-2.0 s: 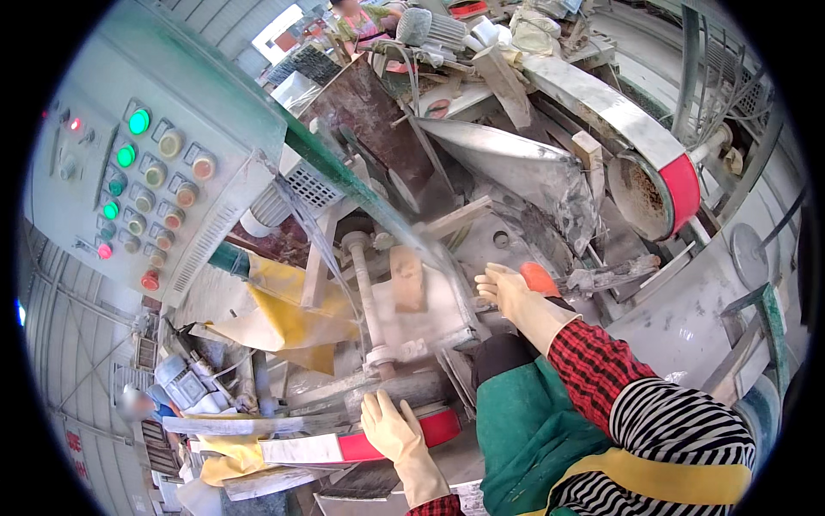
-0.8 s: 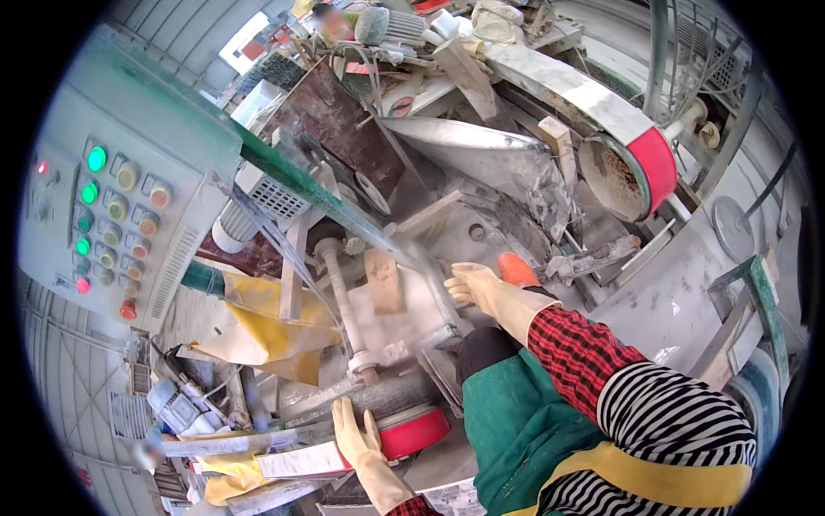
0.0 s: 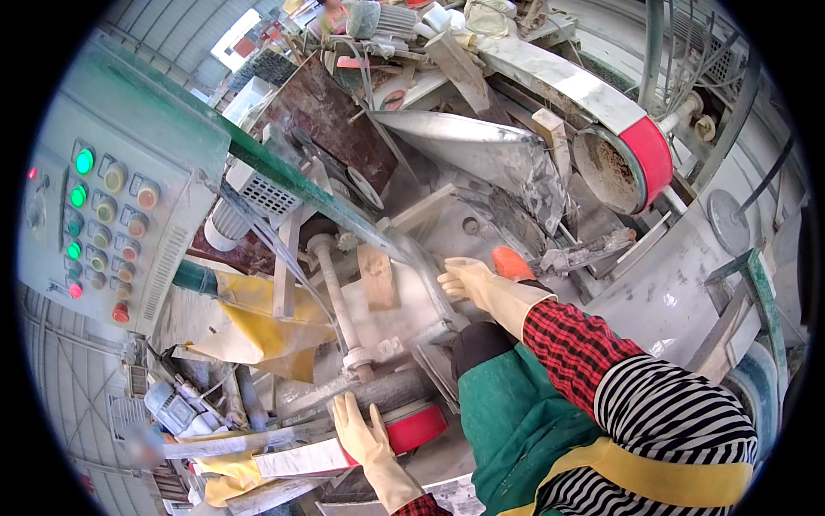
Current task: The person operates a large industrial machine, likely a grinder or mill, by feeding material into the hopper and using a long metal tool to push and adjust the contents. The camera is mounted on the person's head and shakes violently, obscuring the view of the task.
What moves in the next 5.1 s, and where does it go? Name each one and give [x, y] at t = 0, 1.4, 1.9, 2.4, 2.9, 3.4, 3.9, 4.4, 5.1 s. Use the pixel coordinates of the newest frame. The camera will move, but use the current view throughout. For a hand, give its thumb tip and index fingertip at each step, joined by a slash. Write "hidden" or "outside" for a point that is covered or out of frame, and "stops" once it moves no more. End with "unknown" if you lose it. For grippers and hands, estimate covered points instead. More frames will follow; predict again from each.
white marble tile: [327, 454] [327, 454] [327, 454] [327, 454] [327, 454] [327, 454] [327, 454] [346, 447] [352, 385]
left hand: [372, 409]/[349, 397] [394, 400]/[367, 387] [401, 397]/[375, 384] [408, 395]/[383, 383] [416, 394]/[393, 382] [424, 391]/[403, 378] [433, 390]/[414, 378] [446, 393]/[427, 372] [434, 401]/[421, 394]
right hand: [448, 265]/[446, 261] [451, 263]/[448, 257] [450, 263]/[448, 258] [451, 264]/[448, 256] [448, 265]/[447, 258] [450, 264]/[447, 258] [444, 271]/[443, 262] [369, 440]/[355, 419] [379, 404]/[348, 363]

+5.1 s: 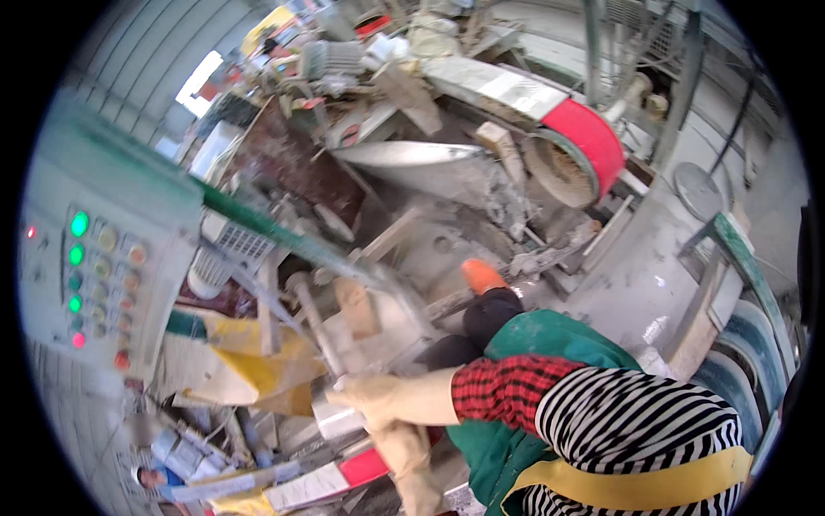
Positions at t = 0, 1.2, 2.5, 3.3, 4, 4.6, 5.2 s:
white marble tile: [338, 410] [556, 112] [530, 101] stops
white marble tile: [325, 481] hidden [305, 445] [582, 121] [566, 120] [530, 117] [530, 117]
left hand: [421, 417]/[409, 412] [393, 424]/[370, 414] [414, 414]/[392, 402] [354, 441]/[337, 432] [364, 442]/[345, 439] [377, 427]/[355, 423] [388, 427]/[363, 422]
right hand: [371, 427]/[336, 393] [568, 111]/[572, 100] [360, 450]/[316, 428] [580, 127]/[583, 119] [563, 136]/[564, 132] [388, 318]/[382, 316] [378, 345]/[374, 345]

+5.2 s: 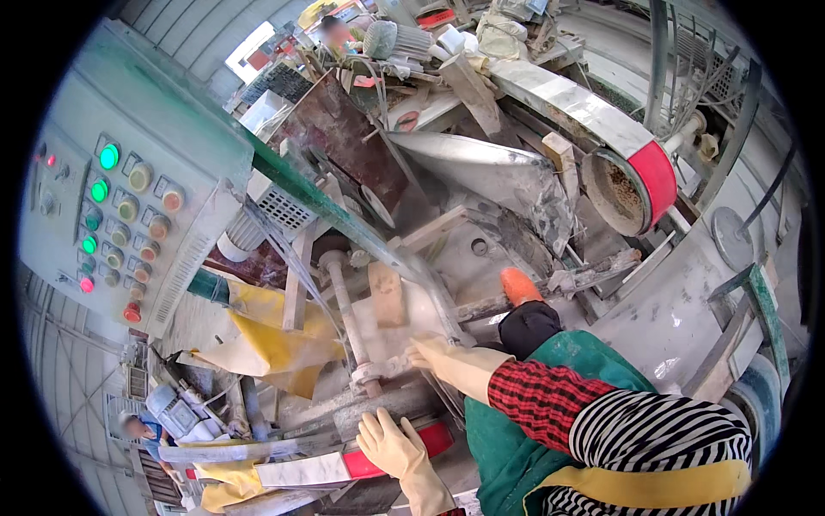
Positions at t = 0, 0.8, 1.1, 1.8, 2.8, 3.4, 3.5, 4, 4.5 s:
white marble tile: [327, 468] [327, 468] [327, 468] [327, 468] [327, 468] [327, 468] [327, 468] [327, 468] [360, 463]
left hand: [404, 422]/[380, 413] [384, 426]/[362, 410] [387, 431]/[364, 415] [396, 429]/[372, 413] [412, 421]/[388, 406] unknown
right hand: [407, 337]/[402, 335] [405, 337]/[396, 343] [406, 345]/[406, 345] [402, 348]/[399, 349] [406, 344]/[406, 344] [406, 342]/[406, 343] [405, 342]/[405, 345] [405, 344]/[405, 343] [373, 462]/[357, 425]

